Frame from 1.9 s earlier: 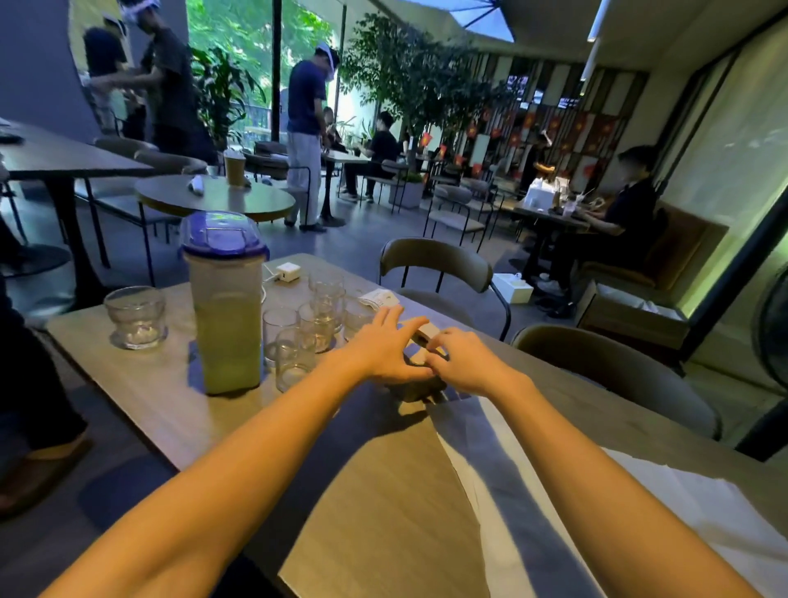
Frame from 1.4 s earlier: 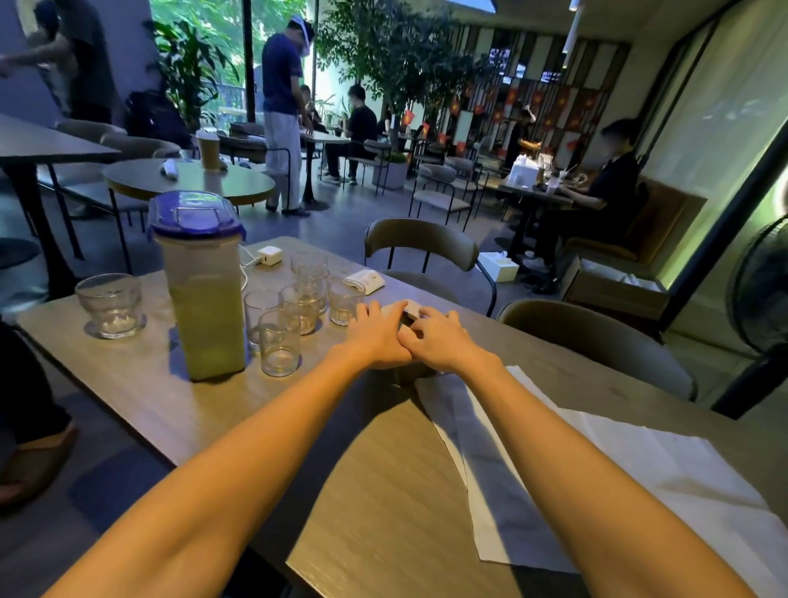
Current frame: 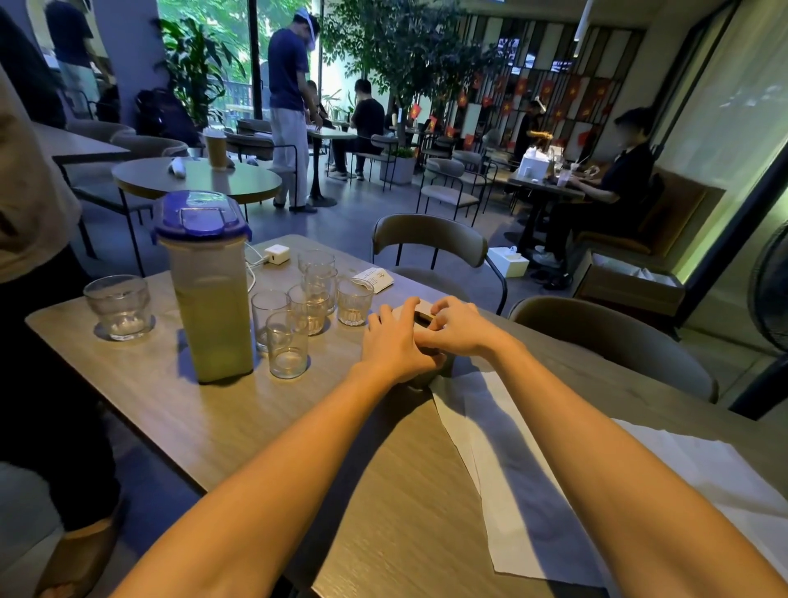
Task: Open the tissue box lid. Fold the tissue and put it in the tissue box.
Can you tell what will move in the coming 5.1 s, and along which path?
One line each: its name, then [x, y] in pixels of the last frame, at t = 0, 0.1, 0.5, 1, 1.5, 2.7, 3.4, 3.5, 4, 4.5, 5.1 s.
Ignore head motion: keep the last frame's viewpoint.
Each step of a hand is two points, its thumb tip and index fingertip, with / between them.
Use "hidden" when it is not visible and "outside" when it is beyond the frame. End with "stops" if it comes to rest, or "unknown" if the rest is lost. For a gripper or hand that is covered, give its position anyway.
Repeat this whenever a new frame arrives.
wooden tissue box lid with oval hole: [424, 313] [423, 312] [429, 294] [357, 361] [350, 401] [363, 390] stops
white paper tissue: [726, 543] [726, 543] [726, 543] [726, 543] [726, 543] outside [718, 578] [699, 570] [698, 580] outside outside
white paper tissue: [517, 469] [517, 469] [517, 469] [517, 469] [517, 469] [545, 432] [558, 398] stops
left hand: [440, 356]/[415, 300] [440, 357]/[413, 295] [440, 337]/[404, 270] [359, 408]/[362, 341] [361, 448]/[362, 374] [550, 473]/[551, 432] [576, 438]/[568, 409] [607, 450]/[592, 418] [618, 492]/[624, 453] [628, 586]/[649, 536] [611, 567]/[626, 505]
right hand: [411, 333]/[428, 346] [412, 333]/[429, 346] [423, 305]/[439, 324] [348, 393]/[371, 393] [341, 423]/[359, 417] [590, 482]/[604, 457] [612, 438]/[634, 422] [662, 460]/[684, 444] [714, 552]/[733, 520] [666, 594]/[659, 532] [667, 574]/[669, 512]

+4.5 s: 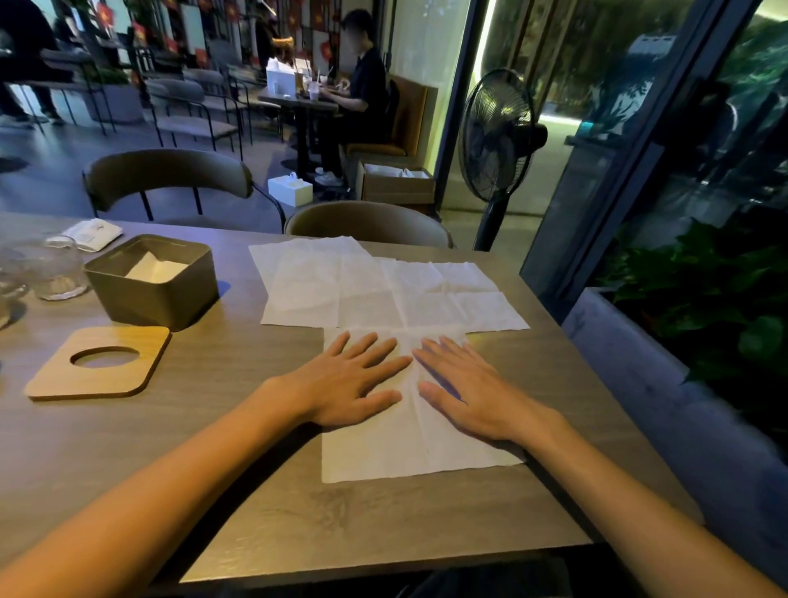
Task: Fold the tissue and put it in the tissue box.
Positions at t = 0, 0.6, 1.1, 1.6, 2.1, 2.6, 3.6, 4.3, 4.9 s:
white paper tissue: [412, 404] [411, 408] [410, 406] [404, 401] [403, 389] [415, 423] [402, 410] [392, 409] [384, 409]
left hand: [401, 391]/[410, 351] [385, 386]/[390, 338] [362, 380]/[361, 336] [350, 345]/[338, 320] [337, 311]/[333, 308] [347, 407]/[346, 396] [375, 422]/[348, 355] [397, 433]/[404, 403] [425, 397]/[416, 389]
right hand: [424, 382]/[416, 345] [421, 368]/[419, 328] [436, 368]/[436, 339] [436, 336]/[441, 315] [453, 309]/[448, 313] [489, 363]/[479, 380] [448, 369]/[445, 358] [448, 363]/[436, 364] [449, 345]/[441, 355]

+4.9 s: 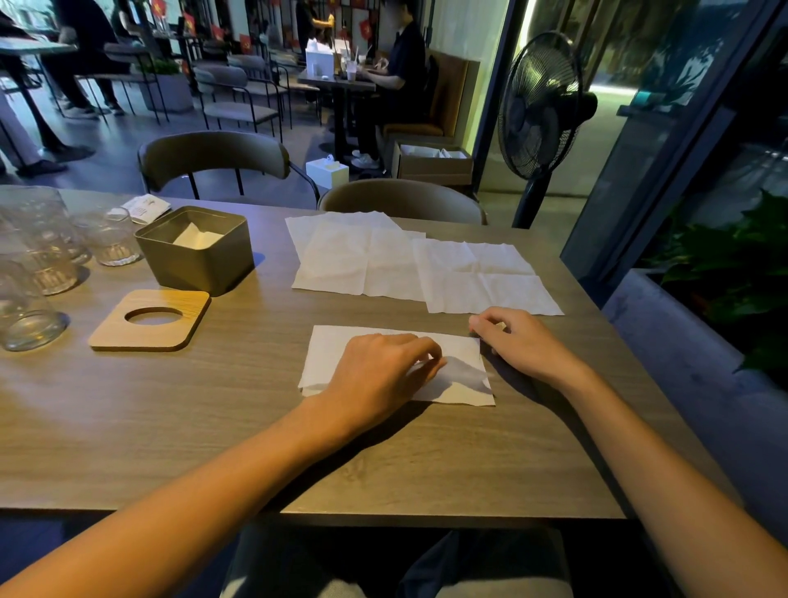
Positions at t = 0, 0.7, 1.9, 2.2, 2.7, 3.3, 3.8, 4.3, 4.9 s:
white paper tissue: [400, 365] [412, 368] [419, 366] [423, 371] [416, 371] [410, 379] [408, 383] [375, 363] [382, 354]
left hand: [446, 363]/[438, 357] [421, 336]/[413, 317] [377, 320]/[381, 325] [386, 337]/[377, 332] [384, 327]/[389, 311] [388, 337]/[399, 327] [396, 334]/[401, 324] [360, 314]/[364, 316] [333, 312]/[336, 311]
right hand: [474, 316]/[466, 327] [468, 330]/[465, 326] [478, 295]/[470, 290] [481, 289]/[474, 286] [466, 315]/[462, 301] [445, 320]/[440, 311] [399, 331]/[399, 336] [434, 325]/[431, 328] [463, 313]/[459, 326]

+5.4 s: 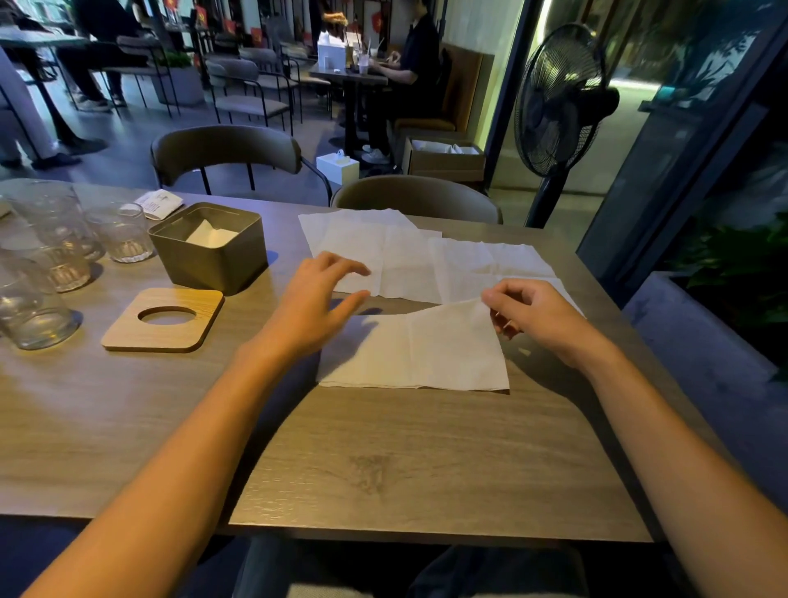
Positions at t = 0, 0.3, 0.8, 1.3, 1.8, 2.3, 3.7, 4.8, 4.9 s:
white paper tissue: [415, 350] [425, 349] [418, 344] [377, 343] [376, 351] [373, 350] [383, 340] stops
left hand: [375, 301]/[377, 278] [417, 360]/[421, 328] [380, 324]/[381, 291] [333, 269]/[341, 297] [362, 317]/[358, 305] [353, 308]/[352, 308] [405, 365]/[374, 301] [395, 340]/[375, 299] [387, 334]/[373, 299]
right hand: [484, 292]/[479, 309] [488, 287]/[482, 306] [460, 258]/[449, 278] [371, 272]/[363, 285] [397, 320]/[394, 315] [396, 321]/[396, 310] [404, 356]/[405, 316] [416, 343]/[416, 315] [412, 342]/[411, 313]

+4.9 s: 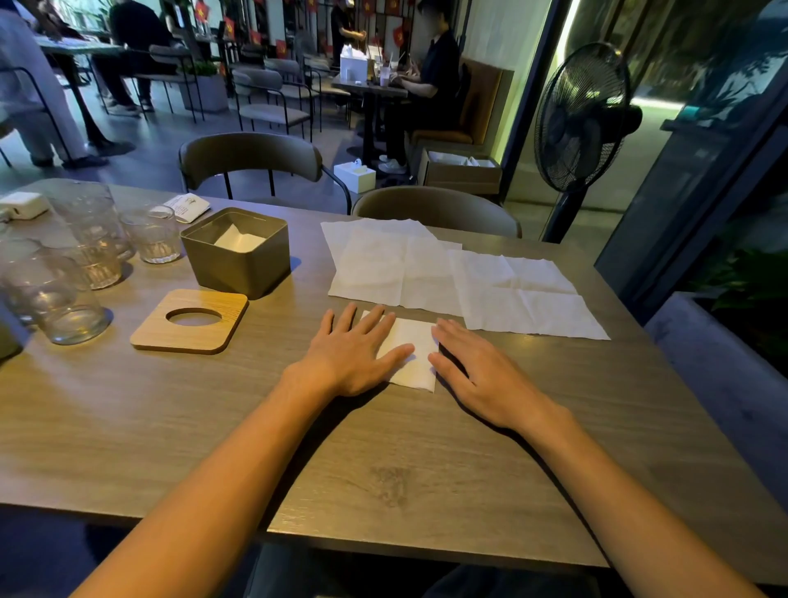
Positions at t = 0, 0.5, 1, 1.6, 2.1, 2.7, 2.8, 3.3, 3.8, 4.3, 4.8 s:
white paper tissue: [408, 351] [401, 352] [395, 350] [387, 351] [383, 351] [329, 313] [287, 290] [227, 224] [240, 235] [267, 251] [263, 250]
left hand: [409, 345]/[394, 308] [391, 338]/[382, 303] [377, 355]/[372, 313] [371, 354]/[363, 312] [379, 362]/[364, 313] [300, 277]/[304, 274] [263, 252]/[269, 253] [211, 190]/[207, 189] [232, 240]/[226, 216] [249, 255]/[258, 229] [261, 251]/[253, 227]
right hand: [434, 354]/[432, 324] [441, 363]/[429, 350] [443, 353]/[435, 356] [413, 336]/[419, 318] [395, 329]/[404, 327] [353, 257]/[350, 259] [329, 245]/[326, 249] [279, 216]/[278, 204] [293, 234]/[286, 228] [302, 242]/[299, 224] [294, 244]/[298, 213]

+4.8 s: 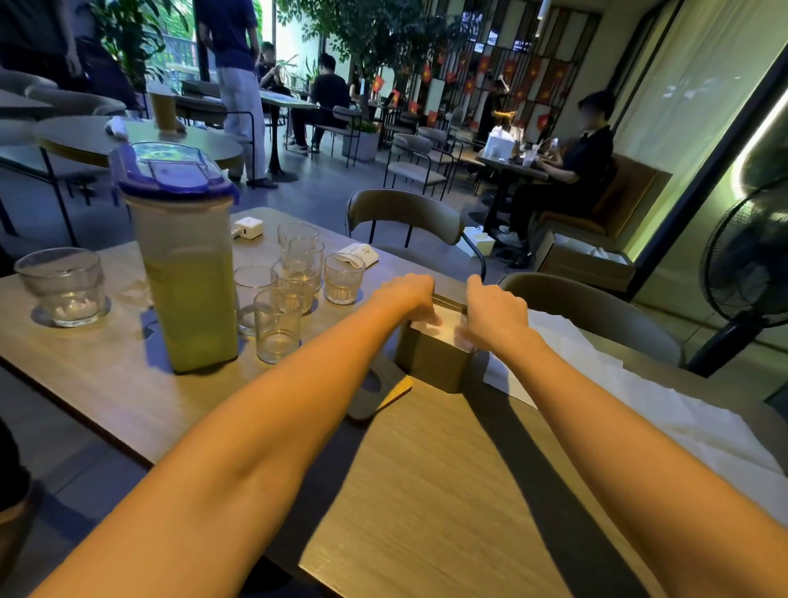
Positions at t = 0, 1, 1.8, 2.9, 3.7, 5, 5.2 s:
olive square tissue box: [438, 345] [462, 365] [459, 371] [446, 359] [419, 327] stops
white paper tissue: [441, 324] [459, 346] [456, 349] [447, 345] [423, 318] stops
white paper tissue: [702, 438] [702, 438] [702, 438] [702, 438] [702, 438] [657, 476] [671, 486]
left hand: [430, 320]/[426, 294] [427, 344]/[432, 295] [448, 360]/[455, 303] [430, 326]/[426, 312] [594, 338]/[575, 325] [656, 443]/[641, 406] [704, 482]/[702, 448]
right hand: [462, 321]/[473, 294] [474, 350]/[487, 341] [478, 356]/[485, 345] [478, 343]/[485, 347] [619, 398]/[615, 393] [748, 495]/outside [730, 484]/[739, 453]

